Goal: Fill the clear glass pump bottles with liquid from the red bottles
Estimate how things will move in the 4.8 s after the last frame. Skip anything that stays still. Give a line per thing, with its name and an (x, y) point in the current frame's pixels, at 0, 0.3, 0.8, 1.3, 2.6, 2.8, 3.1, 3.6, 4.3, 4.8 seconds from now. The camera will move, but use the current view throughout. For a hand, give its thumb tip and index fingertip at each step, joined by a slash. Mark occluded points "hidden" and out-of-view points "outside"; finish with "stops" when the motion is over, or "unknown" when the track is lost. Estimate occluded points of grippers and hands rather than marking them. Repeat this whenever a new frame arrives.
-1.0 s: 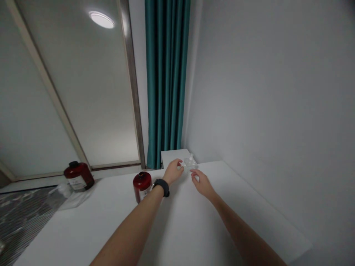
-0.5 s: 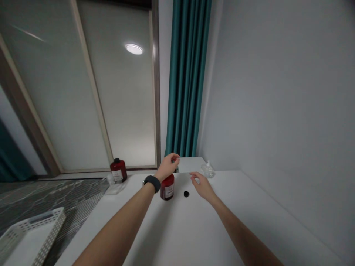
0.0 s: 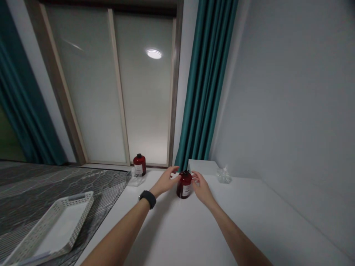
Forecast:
red bottle with white label: (184, 185) (182, 187) (179, 196) (183, 204) (185, 205) stops
small black bottle cap: (202, 196) (202, 196) (202, 196) (202, 196) (198, 192) (197, 191) (195, 187) (185, 190) stops
left hand: (180, 176)/(180, 169) (182, 187)/(180, 173) (178, 193)/(177, 181) (180, 203)/(180, 189) (177, 204)/(182, 197) stops
right hand: (193, 180)/(191, 172) (190, 184)/(188, 177) (205, 193)/(198, 187) (205, 199)/(198, 190) (200, 190)/(200, 192) (199, 190)/(198, 190) (197, 186)/(195, 186) (188, 189)/(185, 188) (188, 194)/(185, 189) (187, 194)/(186, 187)

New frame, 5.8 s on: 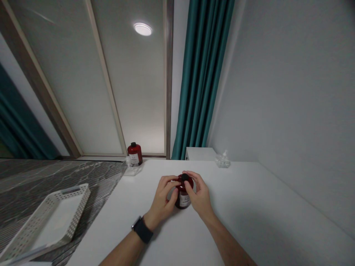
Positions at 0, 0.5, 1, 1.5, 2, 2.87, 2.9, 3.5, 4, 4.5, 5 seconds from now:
red bottle with white label: (184, 193) (184, 193) (184, 193) (182, 191) (181, 185) (180, 186) (180, 186) (179, 187) (178, 188) (183, 188) (183, 188)
small black bottle cap: (185, 177) (184, 177) (184, 177) (182, 178) (175, 184) (174, 186) (174, 186) (172, 186) (172, 188) (186, 173) (185, 174)
left hand: (176, 188)/(182, 185) (175, 188)/(182, 185) (175, 188)/(182, 185) (173, 184)/(176, 181) (180, 187)/(174, 184) (177, 187)/(174, 187) (177, 187)/(174, 187) (177, 187)/(171, 189) (178, 190)/(172, 192) (171, 184)/(175, 182) (174, 185)/(178, 182)
right hand: (186, 181)/(185, 174) (186, 181)/(185, 173) (185, 181)/(185, 172) (180, 192)/(183, 171) (177, 192)/(180, 173) (175, 196)/(180, 172) (175, 196)/(180, 172) (176, 194)/(176, 174) (176, 195)/(175, 175) (183, 184)/(188, 168) (185, 183)/(185, 170)

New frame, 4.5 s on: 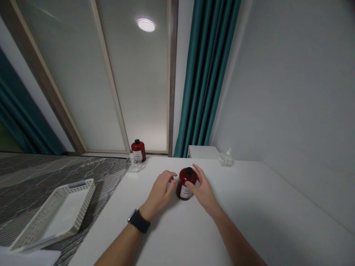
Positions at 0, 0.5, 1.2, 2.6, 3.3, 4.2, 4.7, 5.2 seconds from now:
red bottle with white label: (186, 185) (188, 185) (184, 183) (149, 146) stops
small black bottle cap: (189, 171) (189, 171) (186, 170) (155, 142) stops
left hand: (175, 180)/(178, 179) (178, 182)/(181, 179) (166, 186)/(170, 178) (158, 184)/(158, 186) (157, 183)/(157, 185) (156, 183)/(156, 185) (152, 179)/(153, 178) (134, 169)/(124, 163)
right hand: (186, 182)/(192, 165) (189, 180)/(188, 168) (187, 181)/(188, 168) (157, 150)/(159, 143) (159, 160)/(166, 145) unknown

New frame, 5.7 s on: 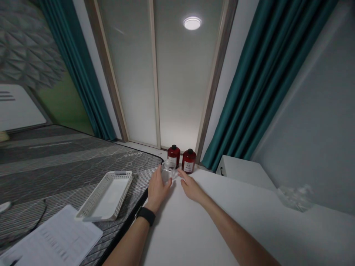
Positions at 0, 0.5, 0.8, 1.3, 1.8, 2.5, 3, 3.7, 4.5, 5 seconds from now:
red bottle with white label: (174, 157) (174, 157) (174, 157) (174, 157) (174, 158) (174, 164) (187, 180) (219, 196) stops
clear glass pump bottle: (169, 172) (175, 178) (178, 180) (182, 187) (183, 189) (184, 194) (213, 208) (238, 238) (226, 239) (224, 242)
white pump head with tube: (168, 164) (174, 171) (178, 173) (181, 179) (182, 181) (183, 185) (212, 195) (238, 222) (229, 224) (226, 225)
left hand: (169, 178)/(162, 165) (163, 177)/(168, 176) (166, 175)/(170, 176) (163, 167)/(163, 161) (176, 155)/(172, 146) (177, 161)/(175, 152) (192, 177)/(189, 165) (225, 195)/(221, 180) (217, 239)/(217, 213) (217, 246)/(221, 218)
right hand: (181, 181)/(176, 169) (182, 183)/(179, 170) (181, 186)/(180, 171) (185, 192)/(182, 176) (186, 195)/(184, 178) (188, 199)/(185, 181) (216, 213)/(213, 191) (246, 249)/(239, 218) (234, 250)/(231, 219) (232, 255)/(228, 226)

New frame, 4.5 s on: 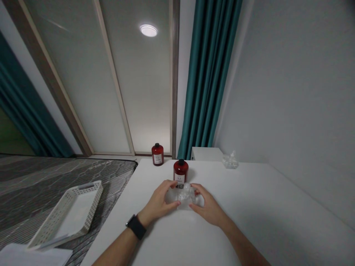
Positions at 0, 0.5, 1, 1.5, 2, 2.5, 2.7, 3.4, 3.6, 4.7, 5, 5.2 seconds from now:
left hand: (179, 201)/(179, 184) (181, 206)/(182, 187) (180, 205)/(182, 188) (182, 196)/(185, 190) (183, 196)/(184, 193) (184, 196)/(185, 195) (184, 196)/(182, 196) (180, 206)/(181, 188) (180, 206)/(181, 190) stops
right hand: (192, 204)/(189, 186) (190, 207)/(187, 190) (190, 207)/(186, 188) (187, 211)/(186, 185) (187, 211)/(186, 185) (186, 211)/(186, 184) (186, 211)/(187, 184) (188, 209)/(187, 183) (187, 206)/(187, 179) (184, 198)/(186, 175) stops

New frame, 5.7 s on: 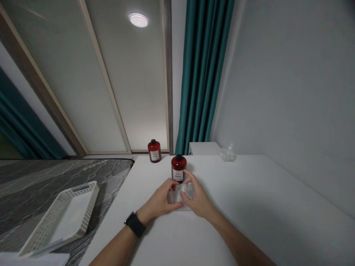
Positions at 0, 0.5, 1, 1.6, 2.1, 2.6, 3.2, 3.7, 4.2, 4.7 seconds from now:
white pump head with tube: (184, 188) (183, 187) (183, 187) (184, 186) (187, 182) (192, 180) (197, 178) (197, 176) (197, 177) (195, 178)
right hand: (183, 194)/(183, 171) (183, 193)/(185, 170) (188, 194)/(184, 172) (185, 193)/(183, 172) (186, 188)/(183, 176) (190, 184)/(188, 173) (195, 181)/(195, 171) (195, 178)/(195, 170) (194, 180)/(195, 171) (193, 181)/(193, 172)

